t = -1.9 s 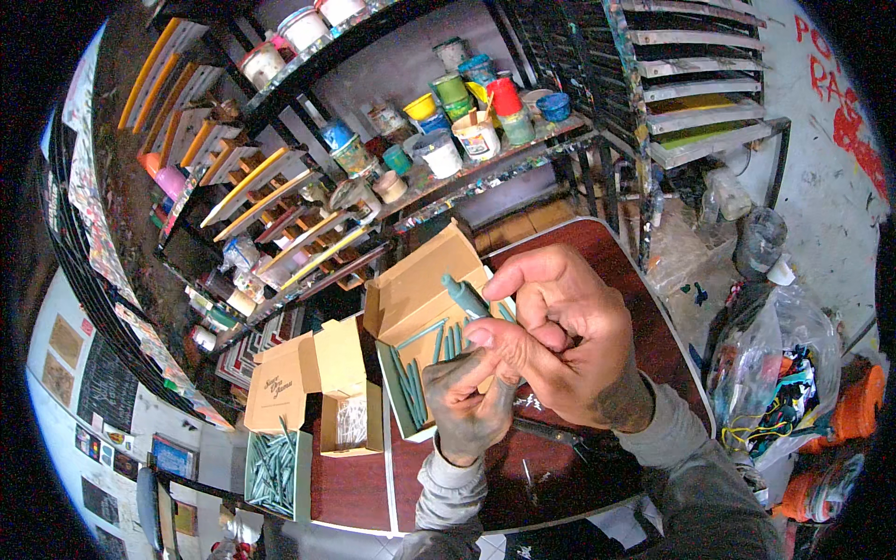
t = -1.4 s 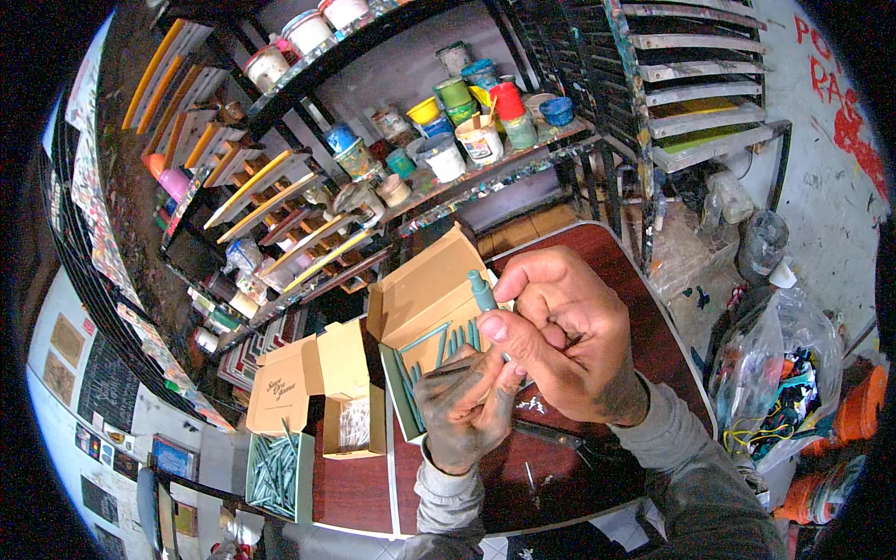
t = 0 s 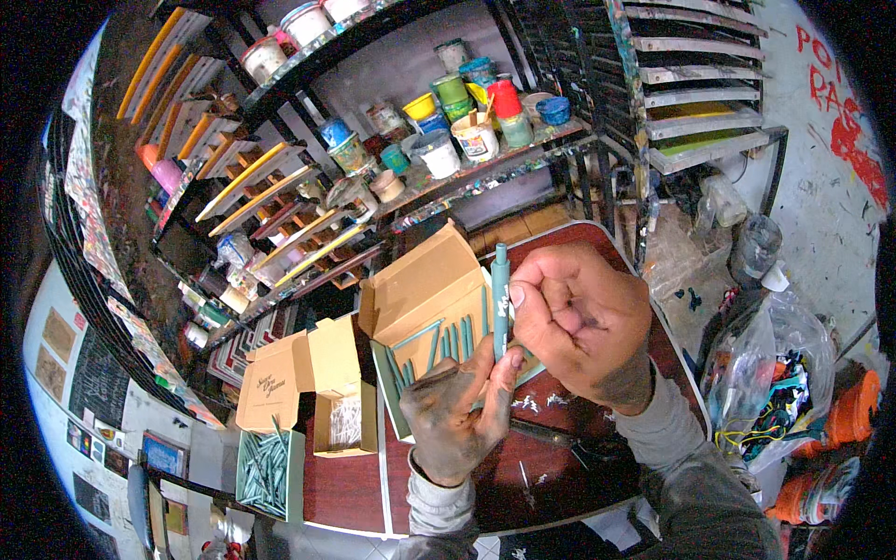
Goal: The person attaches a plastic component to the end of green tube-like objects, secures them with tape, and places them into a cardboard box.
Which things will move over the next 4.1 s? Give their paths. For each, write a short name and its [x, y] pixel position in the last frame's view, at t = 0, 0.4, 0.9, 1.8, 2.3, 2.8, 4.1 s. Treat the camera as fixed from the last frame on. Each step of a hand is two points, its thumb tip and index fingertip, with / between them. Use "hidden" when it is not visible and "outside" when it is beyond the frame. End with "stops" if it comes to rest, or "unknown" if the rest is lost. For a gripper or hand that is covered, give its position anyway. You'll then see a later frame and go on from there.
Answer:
green pen: [501, 308] [494, 308] [480, 286] [469, 292] [468, 329] [446, 326] [350, 321]
left hand: [507, 356]/[493, 335] [506, 369]/[504, 350] [480, 354]/[482, 329] [411, 328]/[456, 295] [453, 326]/[471, 315] [433, 315]/[448, 303] [323, 315]/[344, 304]
right hand: [519, 292]/[520, 279] [503, 311]/[502, 300] [492, 328]/[487, 315] [479, 340]/[466, 318] [484, 367]/[480, 347] [472, 385]/[459, 365] [519, 506]/[508, 501]

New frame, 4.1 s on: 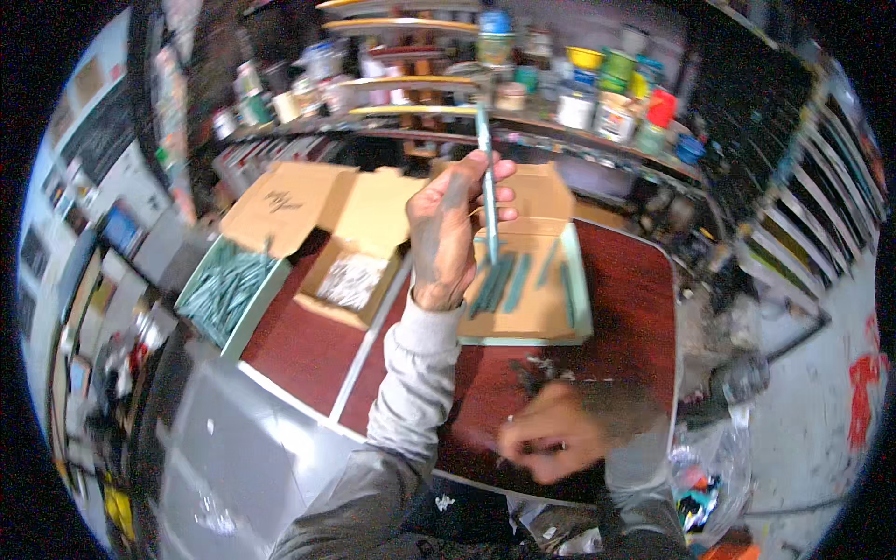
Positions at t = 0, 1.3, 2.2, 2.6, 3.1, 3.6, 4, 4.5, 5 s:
left hand: [469, 156]/[491, 163] [443, 397]/[450, 384] [356, 460]/[338, 466] [427, 536]/[435, 513] [420, 530]/[441, 515] [410, 363]/[425, 357] [415, 341]/[422, 334] [398, 303]/[399, 294] [415, 281]/[418, 269]
right hand: [540, 464]/[536, 455] outside outside [462, 554]/[479, 521] [527, 513]/[514, 500] [461, 290]/[449, 277] [469, 293]/[453, 282] [463, 286]/[463, 279] [447, 282]/[446, 293]

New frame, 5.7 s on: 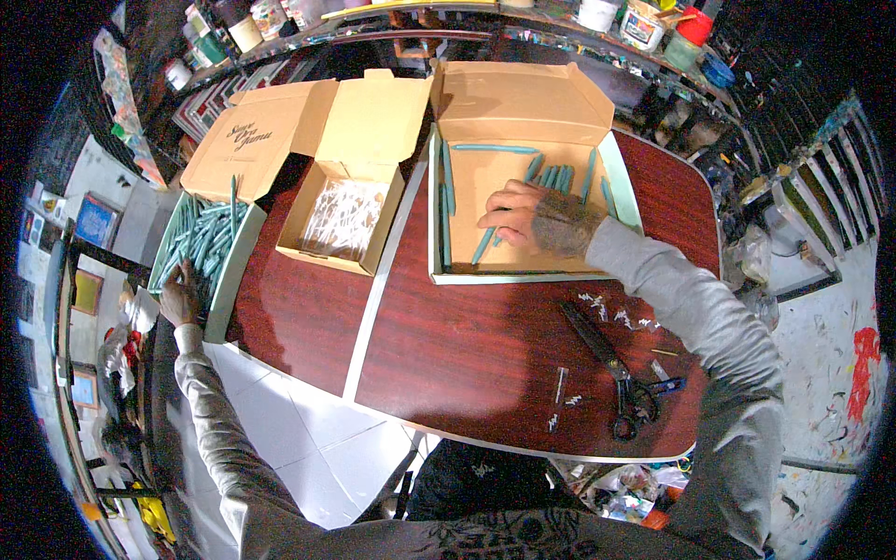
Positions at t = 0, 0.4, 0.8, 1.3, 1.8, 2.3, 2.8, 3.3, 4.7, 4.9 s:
green pen: [489, 235] [513, 237] [506, 207] [473, 266] [415, 464] [441, 461] [290, 415] [309, 429] [591, 304] [740, 265]
clear sticker strip with white logo: hidden hidden hidden hidden hidden hidden hidden hidden [597, 135] [672, 162]
left hand: [191, 253]/[184, 258] [186, 236]/[180, 237] [229, 252]/[213, 230] [484, 306]/[495, 277] [452, 425]/[482, 438] [406, 456]/[425, 426] [235, 352]/[242, 311] [332, 386]/[343, 367] [578, 166]/[574, 108] [663, 161]/[648, 116]
right hand: [516, 237]/[500, 226] [526, 232]/[515, 222] [518, 215]/[515, 205] [538, 229]/[505, 234] [514, 411]/[505, 383] [493, 423]/[504, 449] [352, 254]/[364, 243] [348, 212]/[354, 212] [667, 244]/[648, 211] [698, 271]/[684, 240]

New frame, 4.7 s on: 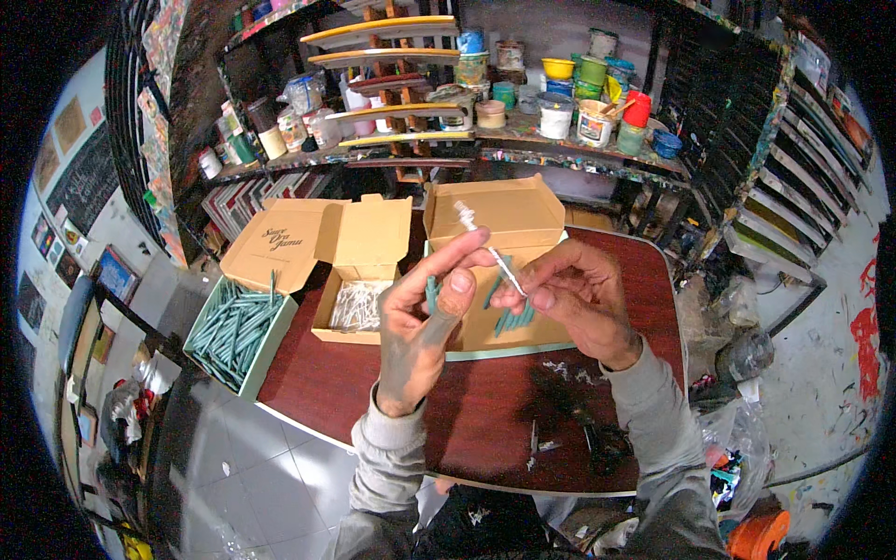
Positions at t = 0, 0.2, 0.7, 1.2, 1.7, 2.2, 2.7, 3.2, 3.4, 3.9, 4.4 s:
green pen: [433, 295] [488, 288] [559, 250] [625, 248] [553, 293] [557, 298] [601, 275] [601, 281] [600, 282] [610, 295] [602, 279]
clear sticker strip with white logo: [490, 249] [538, 252] [605, 247] [680, 257] [671, 264] [662, 271] [653, 278] [653, 283] [652, 284] [658, 290] [660, 264]
left hand: [469, 267]/[479, 237] [524, 254]/[527, 229] [603, 261]/[596, 253] [653, 263]/[642, 256] [665, 296]/[651, 282] [674, 306]/[666, 279] [643, 275]/[639, 272] [646, 282]/[639, 279] [646, 285]/[640, 279] [652, 295]/[650, 287] [649, 268]/[649, 256]
right hand: [537, 297]/[527, 282] [568, 309]/[557, 294] [625, 254]/[625, 236] [703, 268]/[692, 252] [720, 274]/[712, 271] [712, 291]/[705, 283] [666, 278]/[660, 268] [658, 284]/[661, 274] [657, 286]/[662, 276] [656, 297]/[667, 285] [660, 278]/[679, 268]

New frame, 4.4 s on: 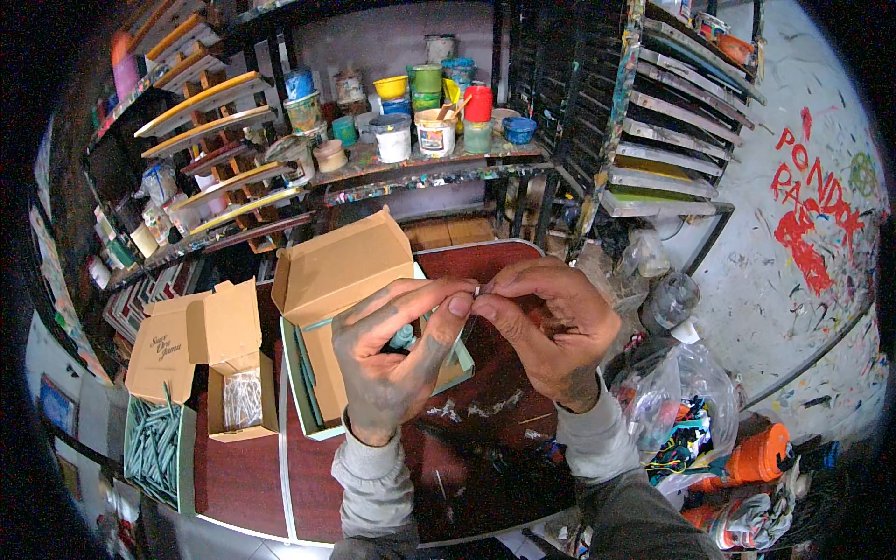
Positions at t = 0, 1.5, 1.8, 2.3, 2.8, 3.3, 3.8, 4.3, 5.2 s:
green pen: [403, 336] [413, 345] [412, 345] [419, 351] [415, 348] [413, 344] [425, 356] stops
clear sticker strip with white logo: [477, 291] [483, 289] [485, 288] [492, 292] [491, 295] [485, 291] [488, 294] [492, 304] [497, 314]
left hand: [462, 303]/[460, 287] [471, 308]/[469, 290] [469, 308]/[470, 290] [475, 312]/[477, 298] [475, 311]/[473, 296] [472, 309]/[468, 291] [471, 319]/[471, 303] [476, 321]/[474, 299] [488, 333]/[479, 316]
right hand: [484, 307]/[504, 288] [488, 302]/[507, 278] [491, 300]/[503, 282] [494, 307]/[507, 287] [492, 314]/[512, 292] [491, 306]/[508, 283] [499, 308]/[507, 286] [495, 312]/[507, 295] [506, 310]/[526, 282]

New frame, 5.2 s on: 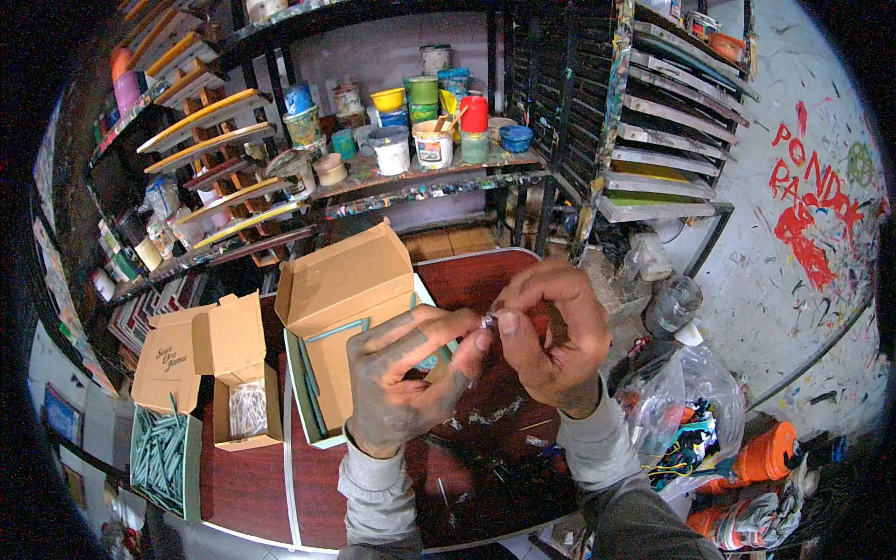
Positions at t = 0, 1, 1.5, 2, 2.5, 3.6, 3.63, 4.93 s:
green pen: [426, 363] [370, 341] [367, 342] [412, 331] [422, 308] [434, 317] stops
clear sticker strip with white logo: [489, 322] [461, 320] [462, 327] [497, 302] [445, 330] stops
left hand: [481, 341]/[472, 324] [428, 315]/[427, 311] [429, 311]/[421, 306] [376, 297]/[413, 266] [394, 297]/[403, 258] [405, 299]/[420, 285] [406, 298]/[422, 285] [409, 306]/[408, 278]
right hand: [497, 318]/[516, 290] [480, 330]/[469, 315] [475, 334]/[469, 328] [510, 316]/[501, 303] [471, 344]/[458, 336] [462, 348]/[460, 337] stops

